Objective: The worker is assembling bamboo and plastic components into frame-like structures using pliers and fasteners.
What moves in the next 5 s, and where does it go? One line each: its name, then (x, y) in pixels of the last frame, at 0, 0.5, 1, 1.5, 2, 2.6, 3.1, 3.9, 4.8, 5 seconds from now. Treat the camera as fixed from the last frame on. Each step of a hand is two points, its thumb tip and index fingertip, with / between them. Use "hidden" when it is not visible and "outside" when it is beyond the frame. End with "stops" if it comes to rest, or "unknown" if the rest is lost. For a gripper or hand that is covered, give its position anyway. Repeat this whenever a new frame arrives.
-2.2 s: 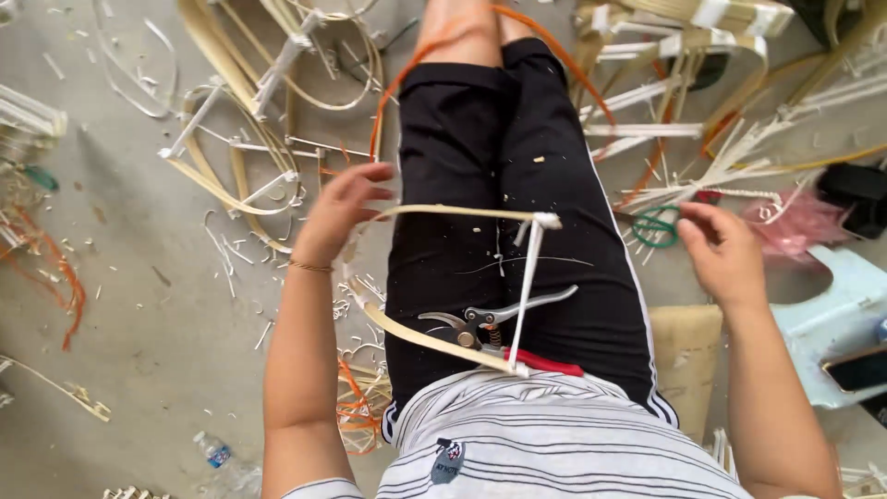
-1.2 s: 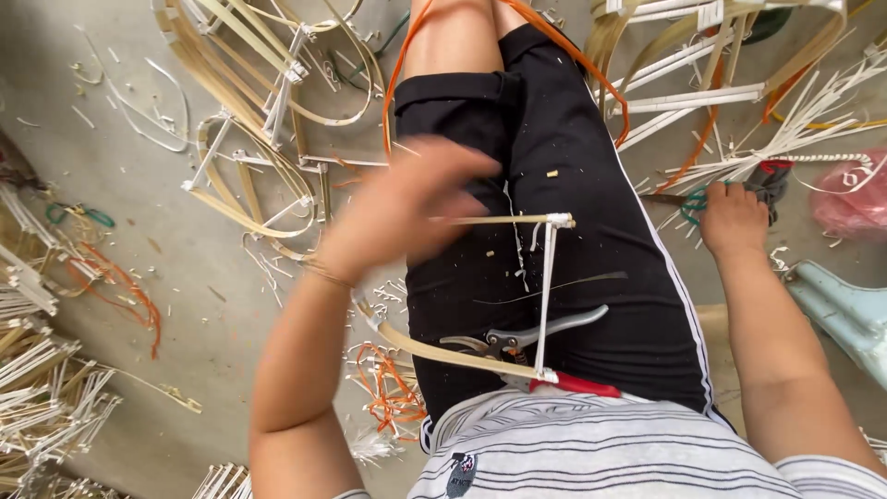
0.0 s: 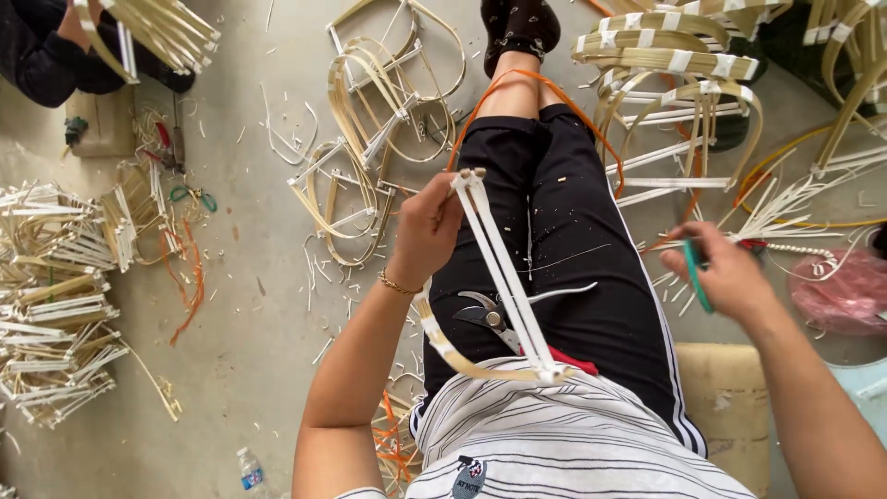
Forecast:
green-handled scissors: (690, 263) (583, 343) (631, 335) (651, 246) hidden hidden (706, 290) stops
red-handled pruning shears: (499, 319) (499, 319) (499, 319) (499, 319) (499, 319) (499, 319) (499, 319) (576, 278) (570, 307) (569, 298)
U-shaped bamboo frame with white crossbars: (478, 291) (487, 297) (474, 289) (475, 293) (481, 284) (485, 280) (427, 247) (460, 352) (492, 383) (495, 374)
left hand: (461, 194)/(471, 183) (494, 266)/(497, 251) (511, 289)/(515, 277) (527, 289)/(530, 283) (537, 288)/(536, 278) (548, 283)/(541, 269) (448, 190)/(444, 150) (475, 252)/(491, 233) (512, 275)/(526, 263) (515, 272)/(529, 260)
right hand: (663, 263)/(675, 240) (603, 326)/(555, 334) (604, 340)/(599, 303) (657, 275)/(665, 251) (599, 273)/(589, 284) (579, 261)/(585, 287) (546, 345)/(538, 264) (619, 306)/(617, 273) (608, 358)/(583, 282) (592, 344)/(580, 276)

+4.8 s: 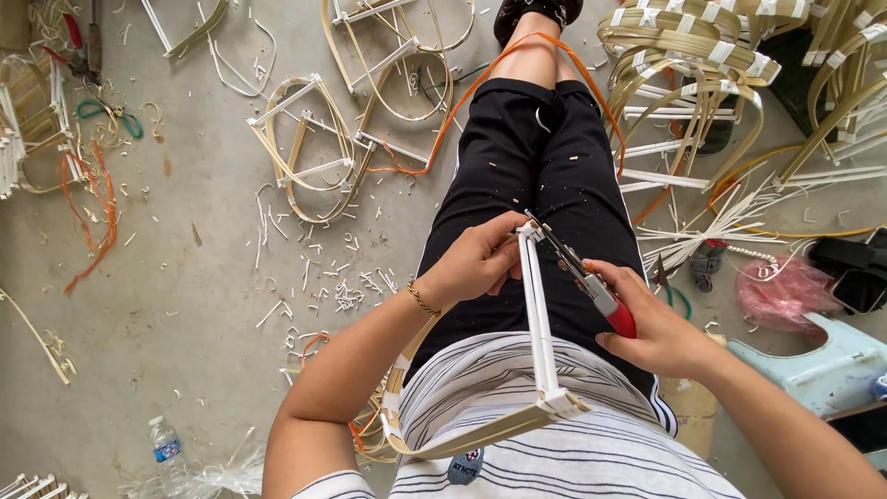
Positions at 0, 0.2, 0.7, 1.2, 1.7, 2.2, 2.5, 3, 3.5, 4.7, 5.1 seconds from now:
red-handled pruning shears: (585, 280) (579, 274) (632, 208) (629, 181) (604, 202) (551, 259) (526, 282) stops
U-shaped bamboo frame with white crossbars: (482, 353) (482, 347) (500, 250) (461, 241) (476, 289) (471, 282) (489, 295) (487, 294) (523, 190) (224, 65) (224, 65)
U-shaped bamboo frame with white crossbars: hidden hidden hidden hidden hidden hidden hidden hidden (700, 138) (700, 138) (718, 167)
left hand: (524, 244)/(540, 234) (524, 243)/(540, 233) (478, 159)/(485, 135) (418, 174)/(407, 126) (501, 254)/(517, 236) (508, 196)/(513, 209) (524, 209)/(535, 216) (533, 212)/(553, 206) (468, 125)/(482, 118) (434, 197)/(431, 181) (457, 232)/(463, 223)
right hand: (601, 338)/(587, 263) (583, 325)/(580, 258) (589, 269)/(590, 223) (582, 259)/(581, 196) (572, 269)/(567, 214) (559, 289)/(568, 231) (529, 206)/(558, 148) (539, 186)/(568, 145) (603, 203)/(581, 177) (643, 132)/(652, 114) (722, 137)/(727, 129)

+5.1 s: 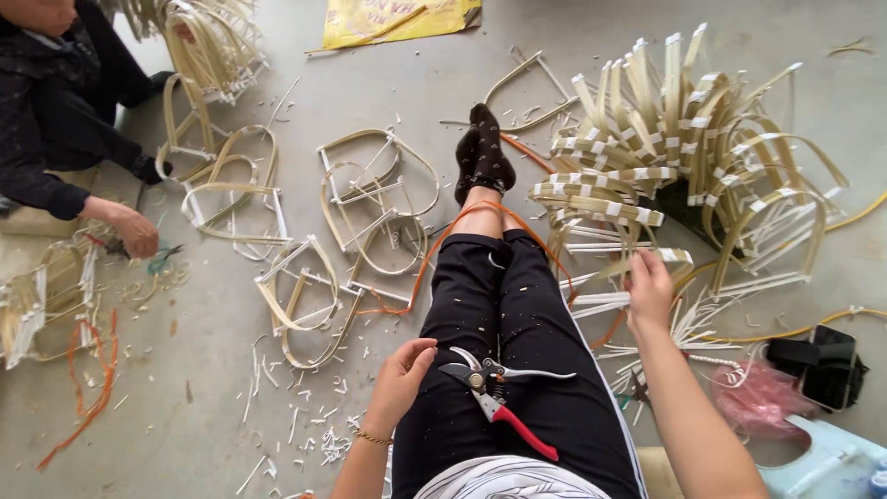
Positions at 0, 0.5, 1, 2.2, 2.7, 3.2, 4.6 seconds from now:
U-shaped bamboo frame with white crossbars: (631, 277) (534, 313) (511, 349) (502, 375) (488, 378) (499, 395) (488, 316)
left hand: (431, 351)/(436, 343) (414, 296)/(463, 303) (429, 326)/(444, 357) (441, 328)/(454, 297) (511, 377)/(526, 384) (489, 359)/(503, 368) (448, 304)/(460, 312)
right hand: (637, 255)/(641, 248) (533, 407)/(494, 390) (632, 348)/(608, 314) (600, 359)/(590, 353) (575, 298)/(579, 274) (554, 293)/(567, 259) (571, 314)/(570, 263)

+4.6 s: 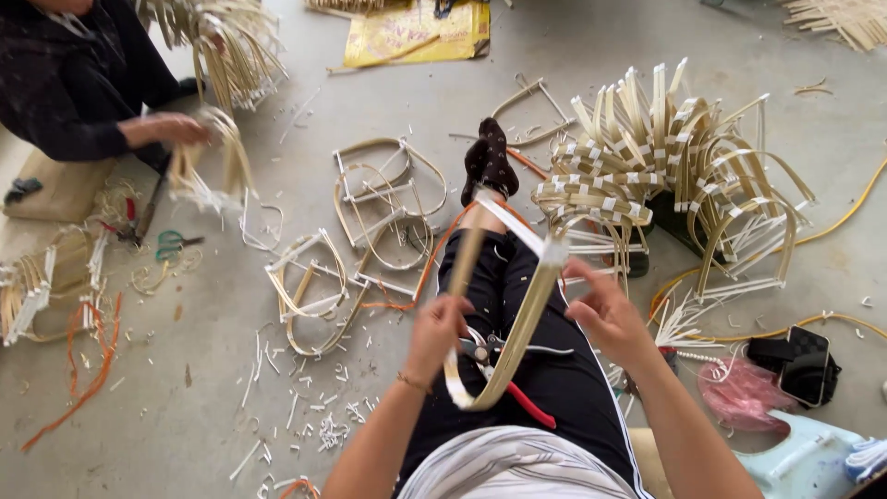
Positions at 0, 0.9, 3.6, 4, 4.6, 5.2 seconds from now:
U-shaped bamboo frame with white crossbars: (502, 298) (515, 323) hidden hidden hidden hidden
U-shaped bamboo frame with white crossbars: hidden hidden hidden (666, 323) (506, 325) (510, 359)
left hand: (460, 302)/(470, 311) (448, 288)/(447, 290) unknown
right hand: (575, 305)/(574, 262) (574, 349)/(568, 330) unknown

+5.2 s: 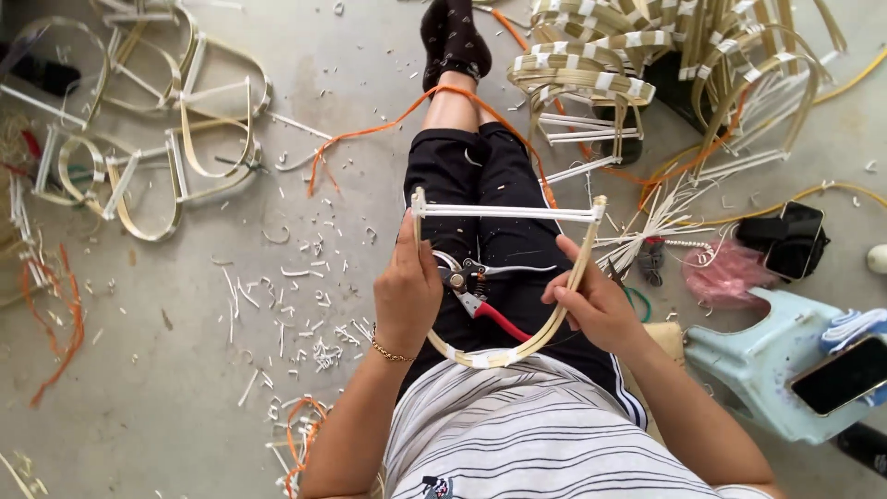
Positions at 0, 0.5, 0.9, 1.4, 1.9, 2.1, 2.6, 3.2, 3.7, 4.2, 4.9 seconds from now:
U-shaped bamboo frame with white crossbars: (504, 277) (524, 264) (514, 262) (510, 257) (531, 265) (570, 272) (614, 252) (301, 106) stops
U-shaped bamboo frame with white crossbars: hidden hidden hidden hidden hidden hidden hidden (576, 134) (576, 134) (610, 177) (550, 240)
left hand: (426, 242)/(407, 208) (408, 232)/(432, 230) (385, 228)/(411, 215) (395, 259)/(407, 230) (454, 341)/(451, 291) (480, 359)/(472, 286) (453, 293)/(458, 267) (392, 258)/(393, 246) (417, 273)/(417, 263) (414, 265)/(416, 256) (455, 240)/(474, 245)
right hand: (561, 288)/(563, 239) (575, 306)/(579, 245) (558, 315)/(559, 246) (553, 267)/(554, 220) (549, 257)/(533, 236) (596, 254)/(573, 237) (628, 234)/(623, 202) (598, 181)/(605, 157) (534, 140)/(553, 111) (619, 187)/(613, 198) (532, 365)/(538, 346)

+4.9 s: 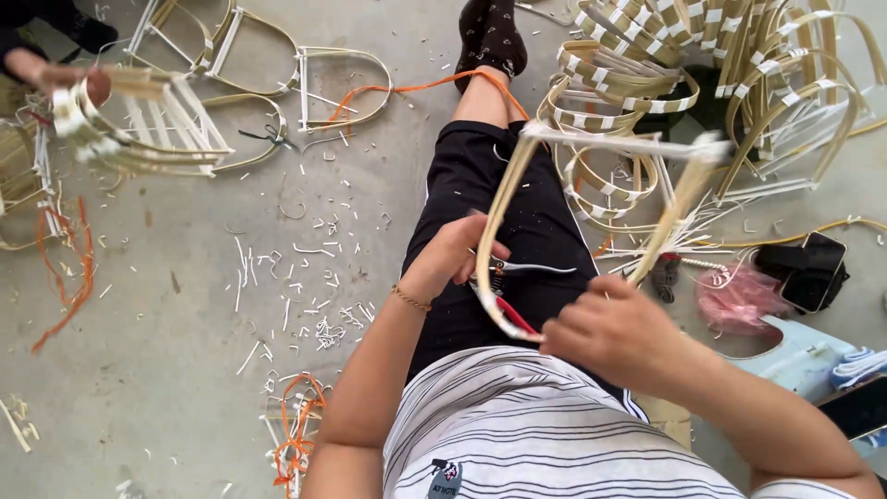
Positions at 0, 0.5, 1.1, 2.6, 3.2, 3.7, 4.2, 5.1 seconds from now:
U-shaped bamboo frame with white crossbars: (589, 222) (559, 234) (540, 261) (474, 285) (465, 320) (405, 316) (436, 297) (399, 273)
left hand: (487, 218)/(503, 227) (473, 245)/(471, 223) (463, 220)/(453, 193) (454, 182)/(468, 160) (510, 297)/(500, 311) (526, 319)/(524, 308) (533, 274)/(521, 268) (370, 195)/(381, 177)
right hand: (554, 346)/(563, 328) (609, 256)/(629, 213) (597, 271)/(605, 221) (569, 245)/(550, 244) (545, 287)/(533, 298) unknown

